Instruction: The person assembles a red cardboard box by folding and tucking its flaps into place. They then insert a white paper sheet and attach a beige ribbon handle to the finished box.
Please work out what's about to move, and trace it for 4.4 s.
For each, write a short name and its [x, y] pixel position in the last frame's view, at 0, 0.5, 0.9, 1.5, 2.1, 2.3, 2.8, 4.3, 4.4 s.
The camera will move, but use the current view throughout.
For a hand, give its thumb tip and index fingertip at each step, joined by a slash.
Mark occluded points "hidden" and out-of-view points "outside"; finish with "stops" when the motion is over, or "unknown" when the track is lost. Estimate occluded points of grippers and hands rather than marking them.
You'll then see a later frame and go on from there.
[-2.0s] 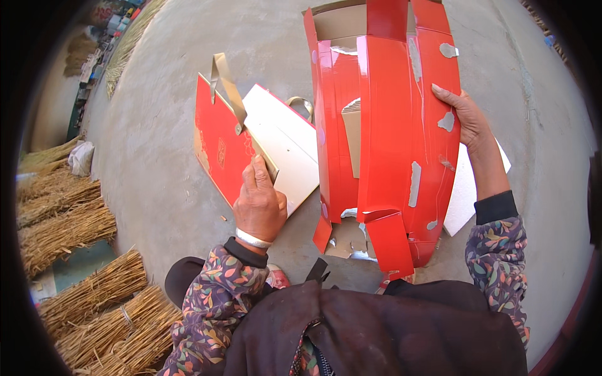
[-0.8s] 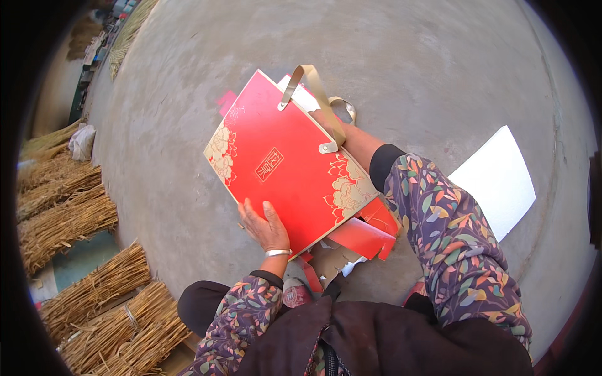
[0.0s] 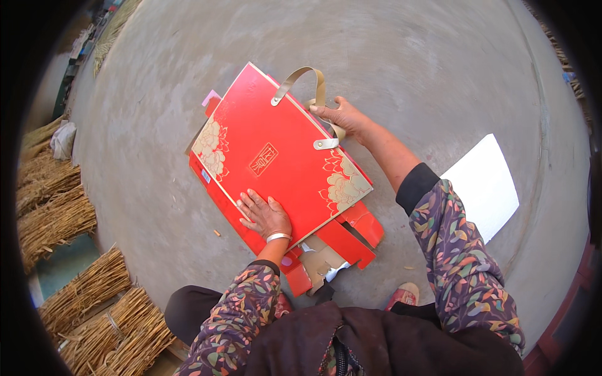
red gift box with beige ribbon handles: [277, 158] [278, 155] [283, 149] [301, 166] [259, 251] [255, 295] [280, 316] [289, 247] [287, 245]
flattened red cardboard box: [334, 240] [334, 240] [333, 243] [406, 309] [404, 307] [404, 306] [402, 305] [384, 233] [386, 235]
white foam sheet: [480, 188] [480, 188] [480, 188] [480, 188] [480, 188] [480, 188] [480, 188] [429, 172] [427, 172]
left hand: [270, 199]/[248, 191] [284, 194]/[267, 176] [292, 187]/[273, 168] [324, 200]/[310, 175] [211, 256]/[171, 246] [202, 278]/[159, 303] [233, 333]/[241, 318] [202, 261]/[202, 249] [204, 264]/[202, 251]
right hand: [313, 105]/[333, 105] [323, 114]/[321, 118] [305, 100]/[313, 115] [208, 243]/[214, 236] [231, 361]/[239, 358] [259, 374]/[264, 373] outside [446, 209]/[448, 214] [452, 207]/[458, 212]

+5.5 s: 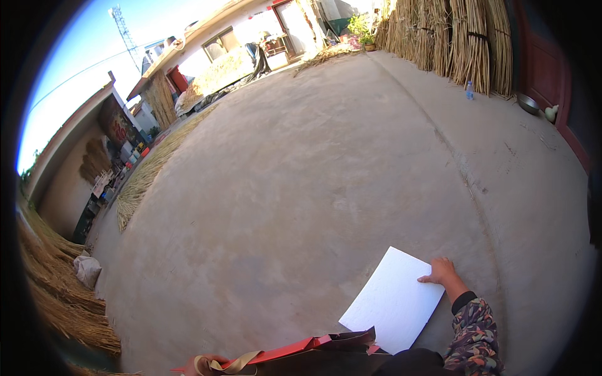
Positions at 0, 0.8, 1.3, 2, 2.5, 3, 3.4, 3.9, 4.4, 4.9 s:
red gift box with beige ribbon handles: [273, 357] [264, 360] [272, 371] [264, 370] [266, 374] outside [259, 371] [253, 358] [247, 358] [278, 373]
flattened red cardboard box: [343, 343] [329, 348] [345, 344] [241, 363] [293, 306] stops
white foam sheet: [393, 301] [370, 216] [281, 294] [264, 301] [304, 259] [242, 312] [274, 326] [261, 325] stops
left hand: [227, 367]/[227, 362] [234, 363]/[227, 354] [227, 360]/[225, 344] [213, 348]/[212, 349] [229, 360]/[235, 369] outside [235, 375]/[235, 367] [233, 361]/[225, 355] [233, 373]/[230, 360] [234, 369]/[232, 358]
right hand: [419, 283]/[433, 265] [526, 179]/[505, 155] [453, 282]/[447, 232] [430, 267]/[424, 219] [419, 216]/[417, 182] [300, 279]/[309, 280] [320, 315]/[335, 311] [290, 285]/[305, 281] [275, 262]/[269, 241] [271, 260]/[276, 257]

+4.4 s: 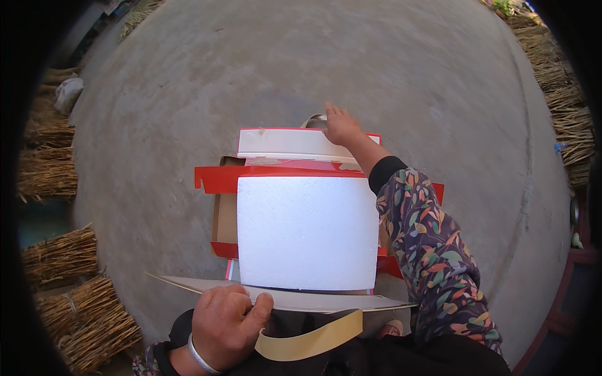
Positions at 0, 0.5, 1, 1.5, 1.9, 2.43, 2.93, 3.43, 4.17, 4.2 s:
red gift box with beige ribbon handles: [296, 296] [300, 298] [309, 281] [305, 333] [315, 350] [307, 334] [301, 332] [259, 349] [298, 335] [305, 337]
flattened red cardboard box: [228, 202] [228, 202] [303, 210] [168, 288] [441, 360] [123, 208] [421, 362] [76, 268] [88, 227] [93, 241]
white foam sheet: [307, 233] [307, 233] [311, 251] [365, 369] [349, 371] hidden hidden hidden [318, 371] [324, 371]
left hand: [260, 312]/[270, 299] [263, 306]/[274, 294] [269, 293]/[278, 283] [283, 327]/[268, 323] [294, 344]/[288, 336] outside outside outside [244, 352]/[245, 313] [258, 347]/[258, 309]
right hand: [326, 132]/[331, 104] [323, 127]/[328, 125] [320, 157]/[316, 178] [320, 361]/[331, 371] [368, 335]/[336, 320] [293, 258]/[290, 247] [298, 270]/[268, 284] [268, 282]/[270, 229] [345, 299]/[304, 242] [341, 345]/[312, 243]

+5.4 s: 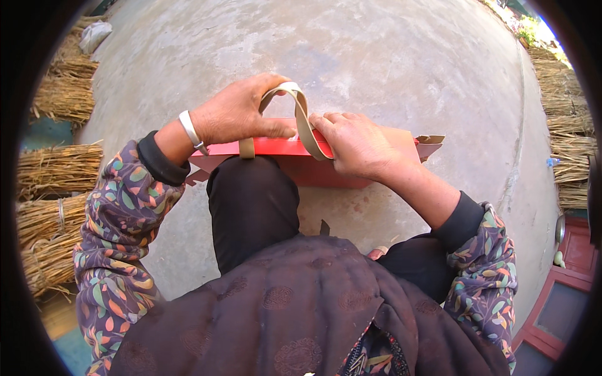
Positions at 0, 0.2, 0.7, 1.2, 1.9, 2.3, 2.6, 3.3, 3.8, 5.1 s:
red gift box with beige ribbon handles: [306, 155] [305, 152] [305, 162] [305, 156] [307, 156] [312, 154] [307, 161] [315, 154] [297, 161] [304, 205]
flattened red cardboard box: [426, 146] [426, 136] [416, 162] [331, 141] [413, 156] [331, 144] [426, 155] [389, 179] [377, 135] [373, 180]
white foam sheet: hidden hidden [283, 148] [295, 157] [298, 155] [311, 157] [303, 154] hidden hidden [343, 201]
left hand: [288, 127]/[291, 90] [277, 159]/[277, 111] [266, 150]/[260, 140] [263, 132]/[267, 119] [268, 133]/[269, 123] [264, 134]/[270, 116] [263, 143]/[275, 126] [285, 136]/[291, 109] [243, 146]/[263, 126] [275, 214]/[271, 162]
right hand: [336, 149]/[319, 126] [336, 143]/[318, 124] [328, 154]/[310, 135] [377, 152]/[377, 122] [341, 177]/[331, 143] [360, 171]/[358, 109] [355, 152]/[354, 114] [367, 127]/[377, 101] [362, 273]/[367, 276] [349, 279]/[354, 289]

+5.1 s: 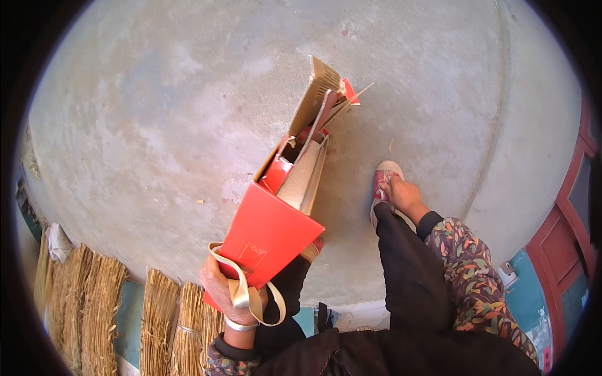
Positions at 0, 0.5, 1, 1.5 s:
red gift box with beige ribbon handles: [268, 230] [295, 211] [294, 209] [287, 192]
flattened red cardboard box: [310, 118] [356, 124] [351, 122] [348, 116]
left hand: [257, 265]/[213, 247] [302, 245]/[273, 228] [304, 242]/[279, 225] [280, 235]/[262, 211]
right hand: [382, 186]/[394, 188] [383, 212]/[387, 205] [402, 315]/[407, 304] [407, 295]/[413, 284]

